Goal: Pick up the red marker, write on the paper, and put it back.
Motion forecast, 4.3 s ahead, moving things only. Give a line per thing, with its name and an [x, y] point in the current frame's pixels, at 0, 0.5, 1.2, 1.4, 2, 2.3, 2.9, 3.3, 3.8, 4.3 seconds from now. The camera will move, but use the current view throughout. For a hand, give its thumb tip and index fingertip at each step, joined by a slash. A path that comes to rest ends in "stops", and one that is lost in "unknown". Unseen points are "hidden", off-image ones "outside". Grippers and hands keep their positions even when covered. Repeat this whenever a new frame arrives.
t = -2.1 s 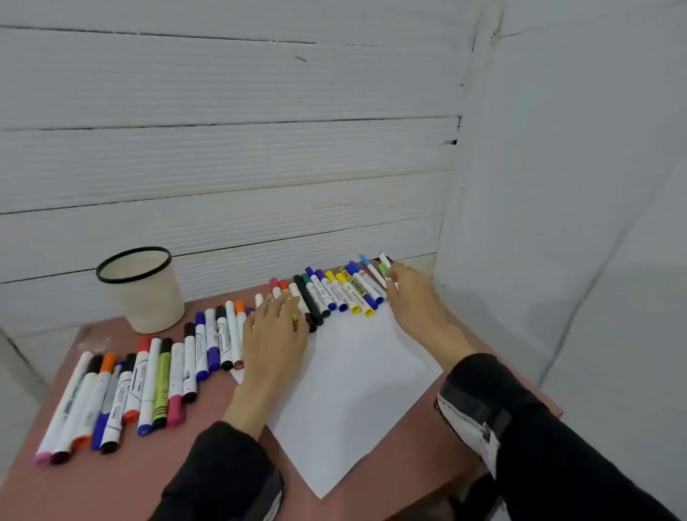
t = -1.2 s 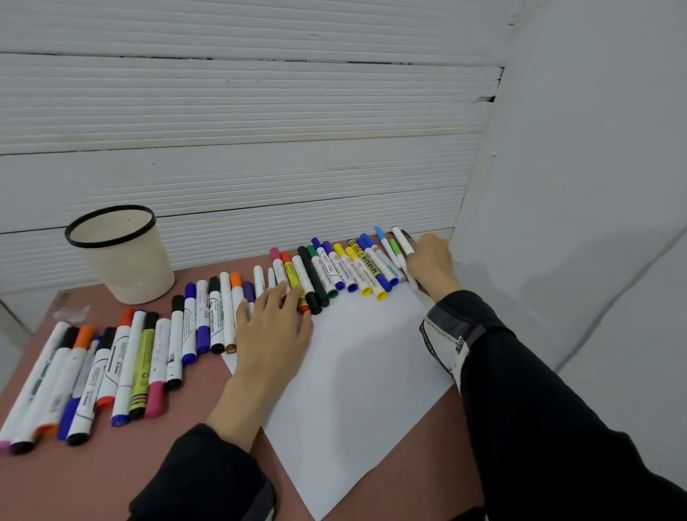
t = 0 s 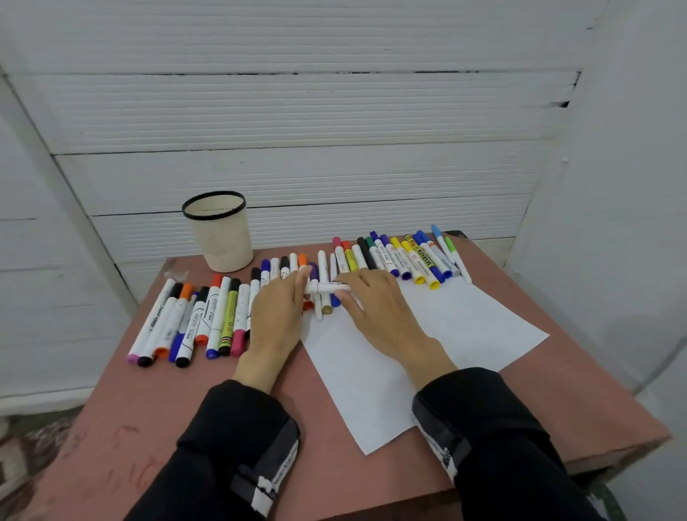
white marker with red end: [332, 288] [331, 298] [370, 274] [390, 274] [379, 304] [393, 304] [398, 288] [381, 288] [355, 286] [355, 290]
left hand: [296, 296]/[303, 275] [292, 324]/[296, 280] [270, 263]/[280, 284] [285, 258]/[276, 270] [335, 299]/[290, 269] [329, 296]/[294, 266] [285, 286]/[297, 287] [300, 319]/[280, 286] [295, 314]/[270, 288] [299, 312]/[265, 289]
right hand: [341, 288]/[337, 275] [324, 301]/[325, 287] [356, 268]/[366, 259] [387, 245]/[383, 235] [346, 304]/[365, 273] [357, 314]/[377, 273] [360, 276]/[359, 281] [344, 279]/[343, 286] [319, 286]/[327, 306] [321, 295]/[329, 309]

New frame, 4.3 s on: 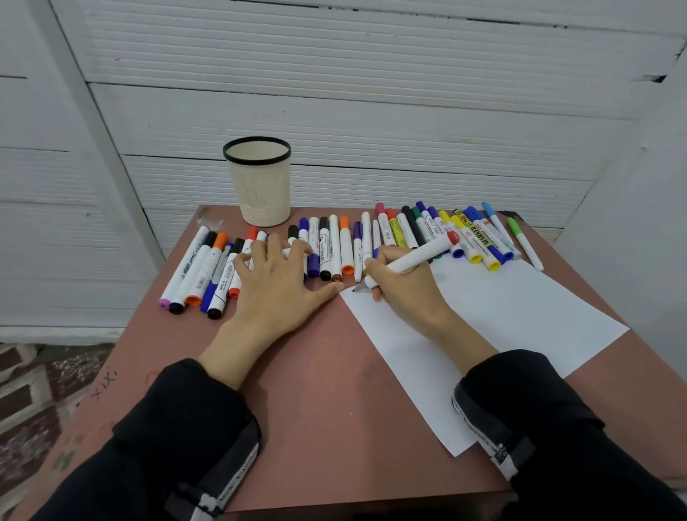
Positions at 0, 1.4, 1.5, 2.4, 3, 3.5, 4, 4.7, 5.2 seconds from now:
white marker with red end: [411, 260] [411, 259] [411, 260] [415, 255] [413, 248] [401, 251] [395, 252] [358, 240] [217, 100]
left hand: [342, 277]/[305, 248] [333, 274]/[305, 244] [332, 274]/[306, 244] [300, 249]/[320, 231] [332, 255]/[328, 242] [344, 258]/[350, 246] [342, 250]/[349, 238] [330, 233]/[339, 232] [206, 87]/[208, 79]
right hand: [368, 262]/[376, 277] [368, 264]/[375, 278] [369, 263]/[376, 278] [375, 260]/[382, 277] [397, 231]/[393, 241] [389, 235]/[387, 240] [387, 234]/[387, 243] [380, 254]/[373, 236] [369, 263]/[369, 231]

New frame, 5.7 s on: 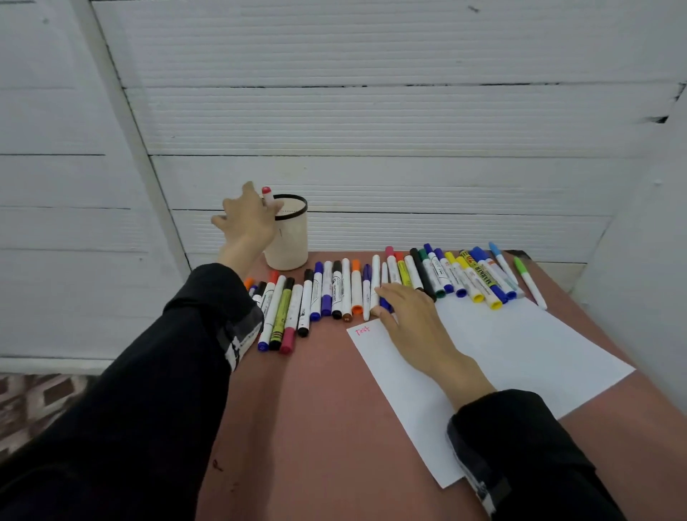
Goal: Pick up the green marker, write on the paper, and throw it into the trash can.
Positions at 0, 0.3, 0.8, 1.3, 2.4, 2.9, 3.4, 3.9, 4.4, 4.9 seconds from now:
green and white marker: [530, 283] [530, 283] [526, 271] [399, 283] [422, 244] [406, 314] [406, 315] [404, 317] [408, 315] [413, 286]
left hand: [275, 200]/[251, 190] [335, 262]/[337, 249] [369, 300]/[357, 281] [376, 284]/[385, 261] [329, 280]/[314, 281] [350, 320]/[309, 293] [351, 321]/[311, 292] [351, 321]/[310, 292] [350, 321]/[309, 291] [331, 292]/[313, 293]
right hand: [376, 305]/[376, 284] [416, 289]/[413, 278] [526, 286]/[526, 284] [422, 281]/[410, 276] [409, 271]/[403, 261] [382, 313]/[389, 323] [381, 313]/[388, 327] [381, 313]/[388, 325] [383, 311]/[391, 324] [397, 276]/[395, 283]

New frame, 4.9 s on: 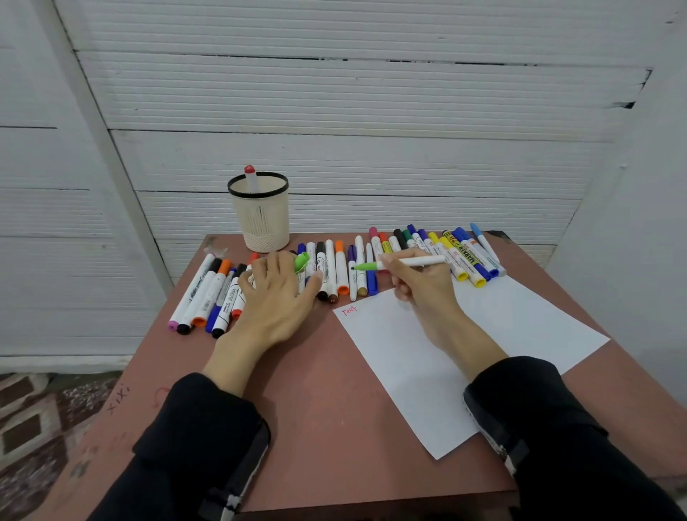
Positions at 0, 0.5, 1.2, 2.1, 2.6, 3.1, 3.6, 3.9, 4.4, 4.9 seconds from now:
green and white marker: [400, 263] [373, 266] [360, 273] [359, 266] [628, 249] outside hidden hidden hidden hidden
left hand: [316, 271]/[297, 273] [313, 267]/[321, 262] [327, 270]/[332, 265] [317, 263]/[318, 258] [527, 256]/[531, 258] [679, 364]/[654, 365] [666, 363]/[625, 365] [662, 355]/[636, 361] [547, 268]/[546, 271] [390, 286]/[382, 268]
right hand: [385, 253]/[382, 261] [388, 261]/[378, 265] [378, 276]/[366, 263] [382, 268]/[376, 267] [647, 213]/[649, 243] outside [637, 491]/[627, 489] outside/[665, 467] [655, 296]/[627, 287] [506, 260]/[497, 254]

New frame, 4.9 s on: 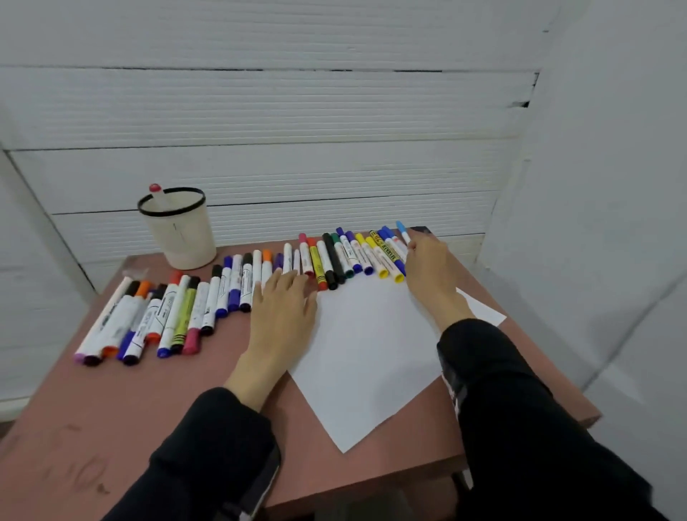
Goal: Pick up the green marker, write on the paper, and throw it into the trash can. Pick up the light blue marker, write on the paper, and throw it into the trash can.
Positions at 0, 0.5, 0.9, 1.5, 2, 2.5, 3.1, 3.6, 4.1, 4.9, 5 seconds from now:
light blue and white marker: [405, 234] [403, 235] [377, 219] [280, 284] [274, 297] [318, 254] [325, 282] [311, 303] [316, 301] stops
left hand: [309, 291]/[303, 274] [309, 292]/[304, 278] [309, 283]/[302, 263] [237, 297]/[241, 267] [232, 301]/[238, 260] [212, 248]/[221, 277] [212, 261]/[209, 259] [213, 263]/[210, 260] [214, 262]/[209, 260] [220, 266]/[217, 262] [221, 267]/[217, 261]
right hand: [418, 254]/[412, 250] [413, 251]/[418, 240] [399, 233]/[399, 239] [296, 281]/[280, 267] [264, 297]/[268, 293] [317, 263]/[309, 261] [299, 275]/[296, 284] [286, 306]/[284, 318] [293, 301]/[294, 315] [295, 297]/[295, 310] [298, 295]/[298, 310]

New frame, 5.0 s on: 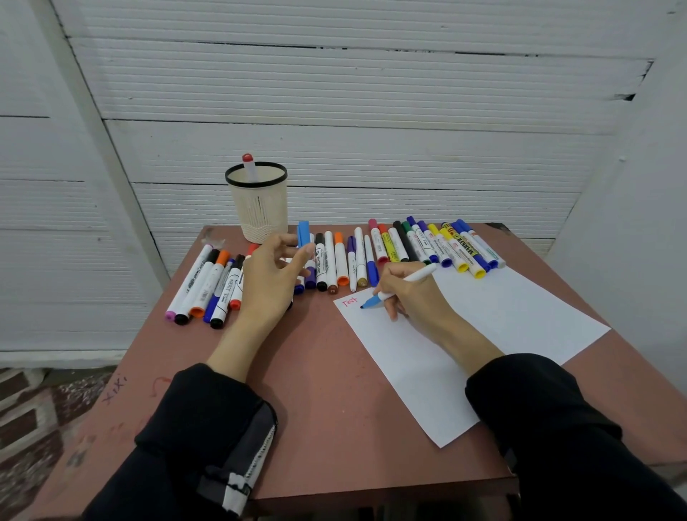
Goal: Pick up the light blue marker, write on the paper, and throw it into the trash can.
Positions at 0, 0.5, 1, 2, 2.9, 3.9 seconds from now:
light blue and white marker: [399, 286] [405, 260] [375, 256] [366, 263] [637, 250] [623, 469]
left hand: [309, 241]/[301, 236] [310, 241]/[306, 234] [315, 253]/[320, 238] [338, 262]/[338, 245] [551, 266]/[547, 274] [633, 335]/[609, 345]
right hand: [380, 279]/[382, 294] [382, 257]/[383, 259] [386, 253]/[387, 255] [378, 260]/[371, 258] [661, 208]/[657, 246] [623, 451]/[626, 462]

